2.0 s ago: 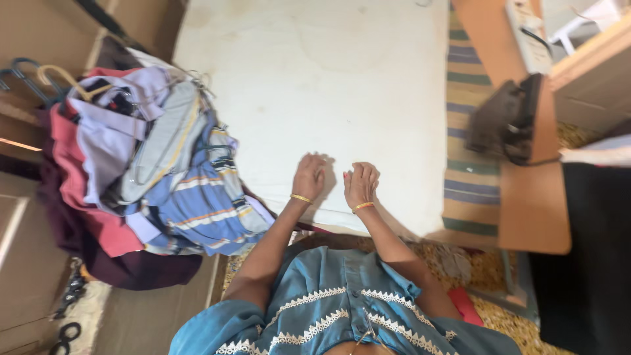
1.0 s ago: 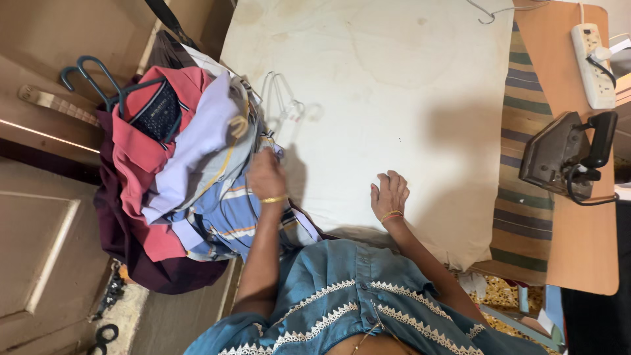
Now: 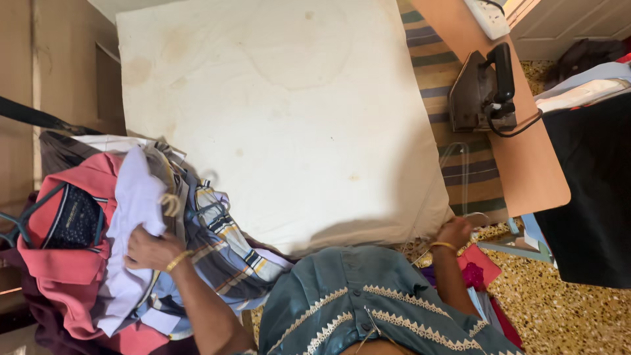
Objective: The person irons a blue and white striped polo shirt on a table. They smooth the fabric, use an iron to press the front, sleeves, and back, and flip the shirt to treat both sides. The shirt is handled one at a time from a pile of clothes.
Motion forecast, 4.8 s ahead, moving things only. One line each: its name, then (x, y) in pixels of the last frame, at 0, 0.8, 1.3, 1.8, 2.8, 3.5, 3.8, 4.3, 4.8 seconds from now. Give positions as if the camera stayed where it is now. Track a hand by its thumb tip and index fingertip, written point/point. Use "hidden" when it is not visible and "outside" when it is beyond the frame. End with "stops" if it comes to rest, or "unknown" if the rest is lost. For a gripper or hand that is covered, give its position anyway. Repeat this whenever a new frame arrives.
blue and white striped polo shirt: (225, 256) (225, 256) (225, 256) (245, 261) (297, 186) (403, 120) (358, 136) (310, 113) (325, 116)
wire hanger: (454, 197) (495, 191) (487, 183) stops
grey striped polo shirt on a dark hanger: (175, 202) (156, 212) (143, 203) (169, 192) (163, 216) stops
lavender shirt on a beige hanger: (136, 222) (172, 299) stops
left hand: (163, 232)/(142, 229) (185, 236)/(164, 230) (96, 202)/(97, 205) (53, 182)/(32, 189) (202, 213)/(197, 214) (329, 127)/(326, 117) (271, 130)/(269, 118) (280, 168)/(276, 168) (282, 158)/(276, 159)
right hand: (459, 215)/(454, 214) (445, 182)/(453, 176) (378, 167)/(377, 164) (249, 213)/(241, 188) (399, 122)/(396, 108) (478, 107)/(480, 89) (457, 85)/(469, 43) (364, 133)/(372, 120) (412, 128)/(417, 129)

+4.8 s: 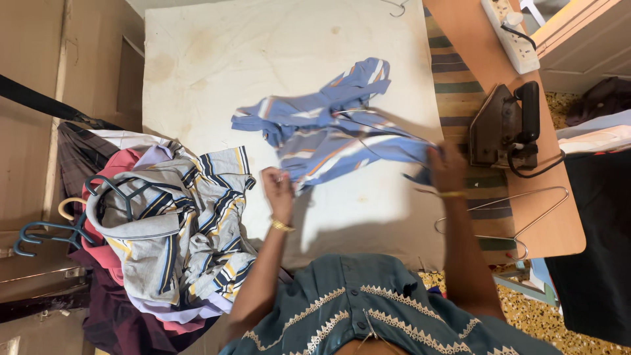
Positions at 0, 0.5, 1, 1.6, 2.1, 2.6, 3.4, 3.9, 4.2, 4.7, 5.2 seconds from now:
blue and white striped polo shirt: (335, 133) (343, 192) (344, 184) (319, 162) (316, 168) (311, 164) (318, 173) (322, 174) (321, 180) (321, 200) (321, 200)
wire hanger: hidden hidden hidden (327, 117) (332, 124) (326, 113) (333, 119) (317, 126) (280, 137) (351, 160) (496, 208)
left hand: (287, 175)/(280, 175) (279, 208)/(272, 186) (300, 168)/(297, 164) (247, 119)/(228, 99) (313, 132)/(319, 120) (320, 120)/(325, 115) (326, 123)/(329, 114) (307, 128)/(310, 124) (275, 136)/(275, 135) (342, 148)/(337, 151) (361, 205)/(367, 195)
right hand: (429, 151)/(434, 152) (405, 182)/(413, 175) (379, 122)/(384, 123) (373, 94)/(374, 85) (349, 156)/(353, 143) (328, 168)/(327, 164) (335, 150)/(337, 147) (382, 124)/(390, 104) (373, 118)/(371, 110) (351, 198)/(354, 182) (532, 210)/(525, 213)

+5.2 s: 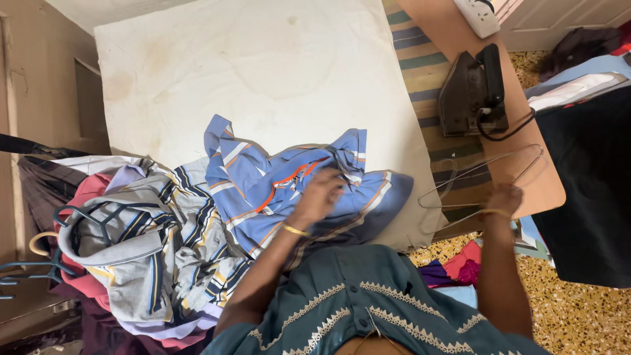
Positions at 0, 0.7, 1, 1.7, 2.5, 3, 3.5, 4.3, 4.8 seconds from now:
blue and white striped polo shirt: (301, 192) (305, 198) (307, 190) (315, 115) (313, 131) (315, 139) (322, 139) (320, 146) (307, 77)
wire hanger: (478, 179) (521, 183) stops
left hand: (341, 192)/(345, 182) (250, 177)/(250, 162) (223, 160)/(224, 161) (245, 156)/(233, 145) (255, 220)/(243, 218) (257, 235)/(247, 236) (272, 241)/(268, 244) (277, 253)/(275, 246) (181, 87)/(181, 71)
right hand: (510, 176)/(503, 180) (331, 176)/(327, 155) (354, 155)/(356, 149) (358, 112)/(357, 101) (407, 174)/(419, 171) (425, 189)/(437, 179) (411, 198)/(427, 192) (420, 214)/(418, 197) (419, 45)/(410, 46)

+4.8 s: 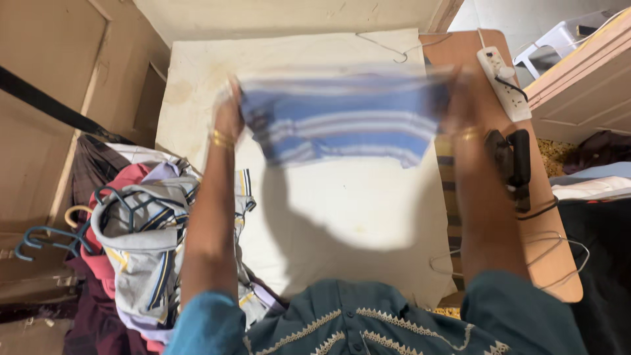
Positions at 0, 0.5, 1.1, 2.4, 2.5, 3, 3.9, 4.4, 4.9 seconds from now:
blue and white striped polo shirt: (345, 118) (347, 15) (345, 129) (342, 159) (342, 159) (342, 159) (342, 159) (340, 154) (341, 147)
left hand: (235, 106)/(239, 93) outside (259, 192)/(257, 188) (281, 245)/(268, 221) (299, 234)/(294, 208) (259, 212)/(248, 198) (316, 165)/(316, 148) (261, 128)/(251, 120) (258, 93)/(245, 100)
right hand: (454, 110)/(445, 109) outside (434, 183)/(433, 182) (408, 227)/(417, 214) (371, 226)/(377, 211) (395, 203)/(415, 190) (345, 165)/(345, 147) (336, 138)/(345, 120) (293, 113)/(295, 97)

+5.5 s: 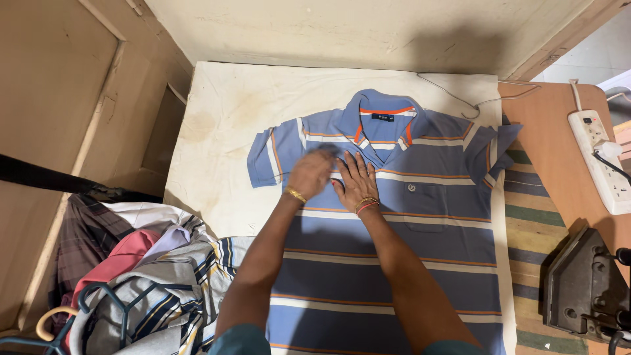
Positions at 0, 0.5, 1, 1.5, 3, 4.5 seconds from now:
blue and white striped polo shirt: (386, 227) (379, 225) (386, 222) (381, 212) (381, 221) (383, 244)
left hand: (313, 165)/(315, 153) (257, 149)/(244, 145) (267, 128)/(257, 125) (365, 109)/(358, 86) (436, 191)/(436, 169) (424, 185)/(423, 162)
right hand: (334, 181)/(338, 158) (334, 182)/(338, 159) (339, 176)/(343, 158) (401, 115)/(405, 92) (531, 166)/(539, 167) (458, 204)/(491, 191)

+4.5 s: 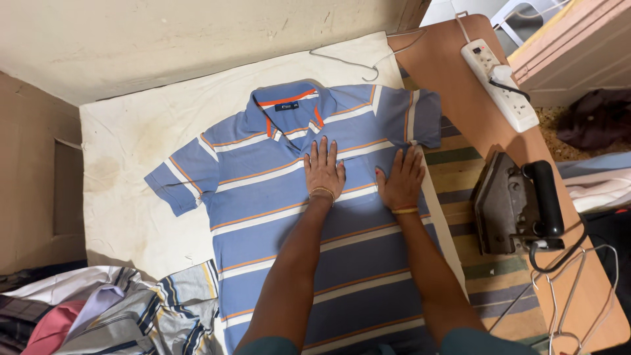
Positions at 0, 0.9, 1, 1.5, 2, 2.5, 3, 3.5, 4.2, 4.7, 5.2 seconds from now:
grey striped polo shirt on a dark hanger: (148, 316) (148, 316) (148, 316) outside outside stops
heavy iron with black handle: (519, 205) (519, 205) (519, 205) (519, 205) (519, 205) (519, 205) (519, 205) (519, 205) (503, 200) (452, 249) (407, 285)
left hand: (340, 163)/(333, 141) (249, 269)/(239, 248) (253, 279)/(243, 258) (181, 333)/(177, 325) (308, 344)/(296, 321) outside outside (492, 243)/(488, 223) (559, 200)/(518, 186) (505, 259)/(453, 238) (444, 298)/(412, 274)
right hand: (377, 170)/(400, 149) (356, 235)/(362, 207) (360, 245)/(365, 216) (393, 275)/(403, 249) (405, 293)/(421, 270) (408, 334)/(421, 308) (426, 333)/(445, 308) (549, 230)/(573, 220) (511, 177)/(502, 182) (456, 223)/(450, 226) (406, 272)/(410, 265)

